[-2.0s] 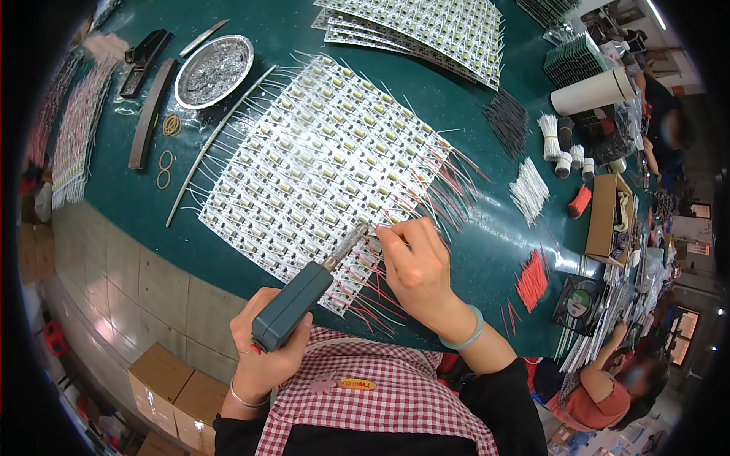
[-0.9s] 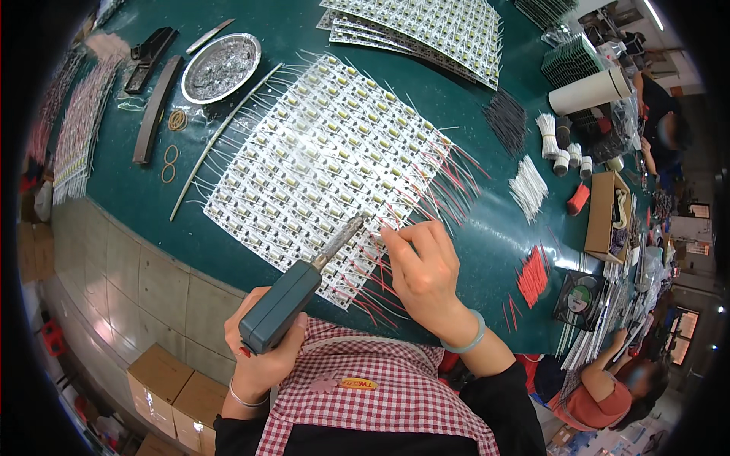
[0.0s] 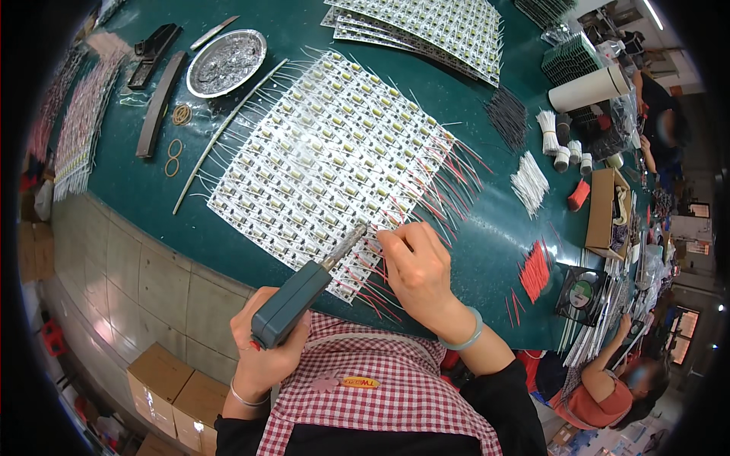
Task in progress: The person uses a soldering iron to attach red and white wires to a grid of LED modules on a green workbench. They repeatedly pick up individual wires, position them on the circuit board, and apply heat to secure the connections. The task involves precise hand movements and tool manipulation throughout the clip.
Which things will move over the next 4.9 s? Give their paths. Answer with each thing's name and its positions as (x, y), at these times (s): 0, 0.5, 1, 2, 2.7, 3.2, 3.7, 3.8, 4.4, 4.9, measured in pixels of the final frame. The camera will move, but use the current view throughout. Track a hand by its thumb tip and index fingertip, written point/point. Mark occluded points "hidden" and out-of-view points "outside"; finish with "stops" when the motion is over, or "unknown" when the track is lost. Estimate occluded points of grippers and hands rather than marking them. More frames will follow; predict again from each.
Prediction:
teal soldering gun: (301, 291) (294, 293) (288, 298) (293, 304) (282, 309) (281, 315) stops
small bunch of white wires: (383, 231) (384, 231) (382, 236) hidden (377, 243) (367, 254) stops
left hand: (304, 313)/(295, 301) (302, 315)/(294, 305) (296, 321)/(289, 305) (297, 324)/(289, 314) (291, 332)/(283, 317) (288, 339)/(279, 324) (288, 337)/(282, 326) stops

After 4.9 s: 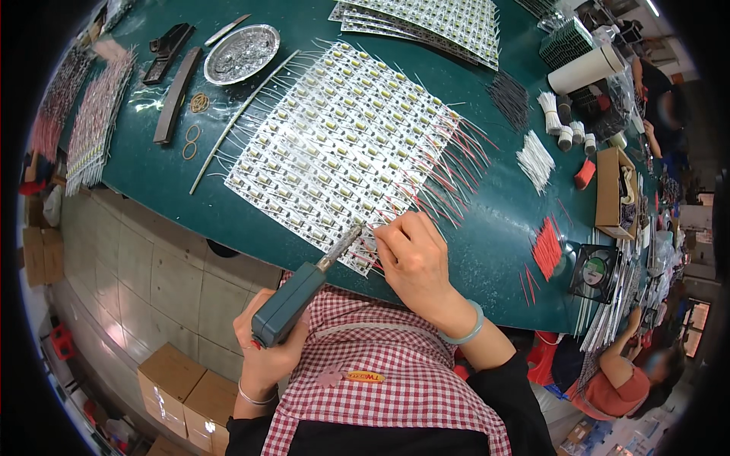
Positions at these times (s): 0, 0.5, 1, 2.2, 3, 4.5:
teal soldering gun: (298, 292) (284, 290) (157, 101) (238, 276) (290, 307) (266, 292)
small bunch of white wires: (379, 230) (379, 230) (444, 200) (433, 215) (365, 239) hidden
left hand: (302, 315)/(295, 306) (294, 311)/(284, 298) (188, 131)/(177, 122) (262, 302)/(241, 276) (300, 329)/(291, 314) (280, 315)/(268, 298)
right hand: (383, 239)/(383, 235) (385, 239)/(383, 236) (452, 209)/(458, 205) (442, 224)/(444, 218) (370, 246)/(371, 243) (520, 183)/(523, 182)

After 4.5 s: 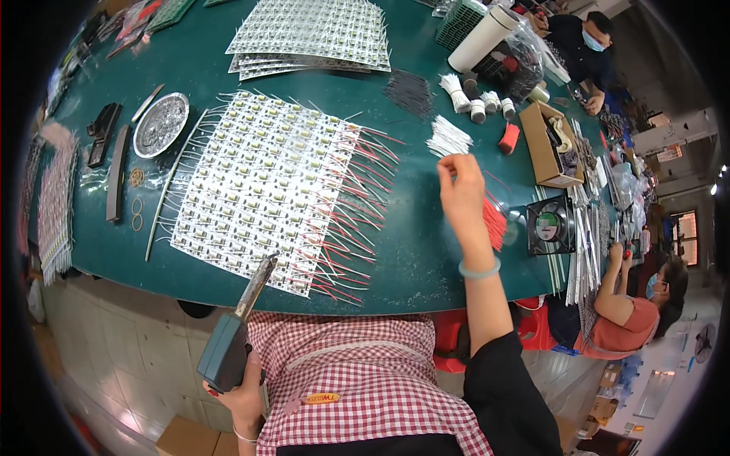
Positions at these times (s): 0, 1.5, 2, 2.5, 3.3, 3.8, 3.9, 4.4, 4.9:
teal soldering gun: (230, 336) (251, 354) (254, 352) (243, 353) hidden (120, 195) (126, 205) (158, 195) (161, 203)
single white wire: (441, 158) (296, 278) (295, 278) (296, 278) hidden hidden hidden hidden hidden
left hand: (249, 355)/(234, 341) (265, 373)/(252, 362) (266, 370)/(257, 362) (260, 371)/(247, 359) (57, 292)/(37, 286) (138, 214)/(128, 205) (152, 221)/(139, 208) (182, 218)/(160, 203) (190, 224)/(173, 216)
right hand: (439, 169)/(441, 167) (302, 282)/(304, 281) (302, 282)/(302, 279) (301, 282)/(303, 280) (296, 302)/(287, 289) (363, 196)/(360, 176) (396, 143)/(393, 128) (397, 112)/(399, 113) (396, 106)/(396, 104)

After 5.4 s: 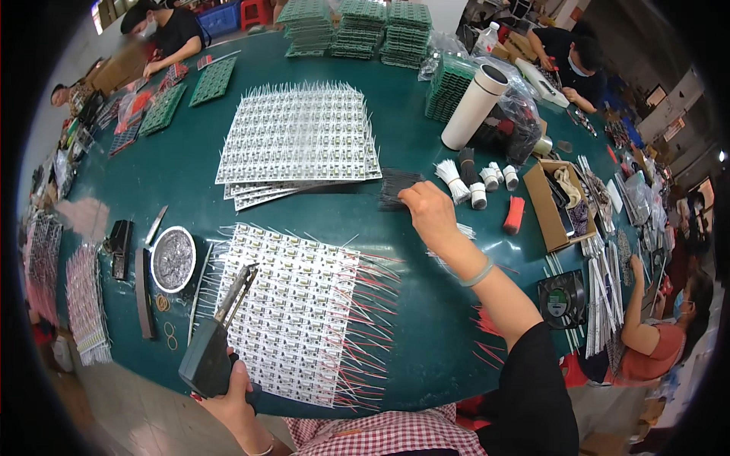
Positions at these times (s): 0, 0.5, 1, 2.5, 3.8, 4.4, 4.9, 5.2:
teal soldering gun: (212, 344) (215, 346) (219, 345) (302, 309) (293, 320) (301, 322) (306, 322) (298, 325)
small bunch of black wires: (400, 194) (396, 196) (379, 213) (356, 254) (363, 254) (361, 258) stops
left hand: (239, 363)/(214, 345) (239, 363)/(216, 345) (244, 364)/(222, 346) (313, 327)/(304, 320) (308, 336)/(296, 327) (310, 339)/(302, 333) stops
right hand: (410, 203)/(406, 200) (410, 205)/(406, 203) (401, 224)/(395, 224) (361, 271)/(350, 255) (361, 276)/(350, 260) (359, 282)/(348, 268) stops

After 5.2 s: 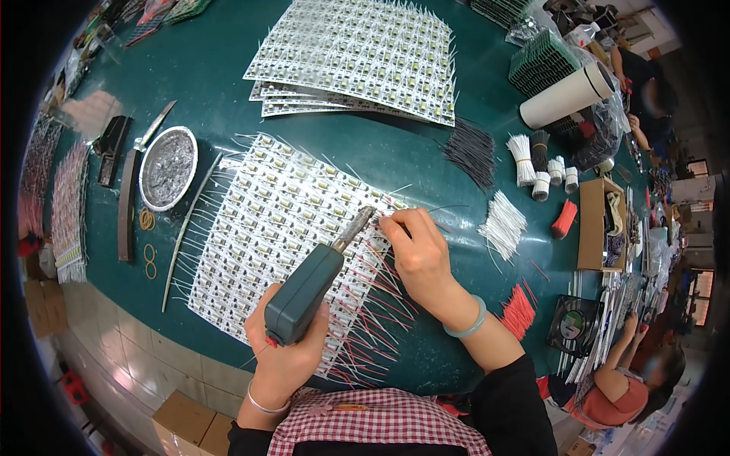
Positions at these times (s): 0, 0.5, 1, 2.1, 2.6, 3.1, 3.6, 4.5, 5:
teal soldering gun: (313, 282) (302, 293) (309, 296) (295, 308) (305, 311) (308, 311) (298, 315) (299, 326) (300, 326)
small bunch of black wires: (401, 213) (393, 227) (387, 229) (382, 242) (378, 242) (376, 241) (377, 241) (371, 255) (371, 256)
left hand: (322, 304)/(312, 299) (313, 316)/(302, 303) (317, 318)/(306, 309) (308, 330)/(296, 317) (312, 333)/(302, 322) (314, 333)/(302, 329) (309, 337)/(298, 326) (306, 347)/(295, 337) (305, 347)/(296, 341)
right hand: (393, 239)/(387, 221) (390, 250)/(384, 233) (388, 252)/(379, 234) (385, 264)/(376, 248) (384, 264)/(372, 250) (384, 264)/(371, 249) (385, 262)/(373, 249) (381, 275)/(365, 262) (381, 275)/(366, 263)

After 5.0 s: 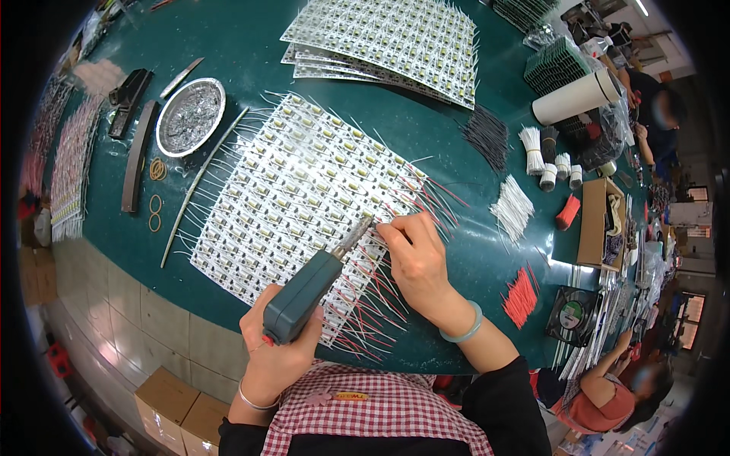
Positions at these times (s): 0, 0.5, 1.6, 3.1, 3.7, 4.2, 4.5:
teal soldering gun: (311, 286) (302, 291) (303, 301) (300, 303) (289, 315) (297, 316) (291, 318)
small bunch of black wires: (388, 222) (389, 225) (380, 235) (381, 236) (371, 251) stops
left hand: (314, 309)/(306, 302) (312, 314)/(302, 296) (308, 323)/(299, 317) (307, 325)/(298, 313) (299, 336)/(288, 323) (301, 335)/(291, 330) (299, 337)/(291, 330)
right hand: (396, 243)/(383, 228) (396, 244)/(386, 228) (386, 257)/(376, 241) (388, 252)/(377, 240) (378, 266)/(368, 257) stops

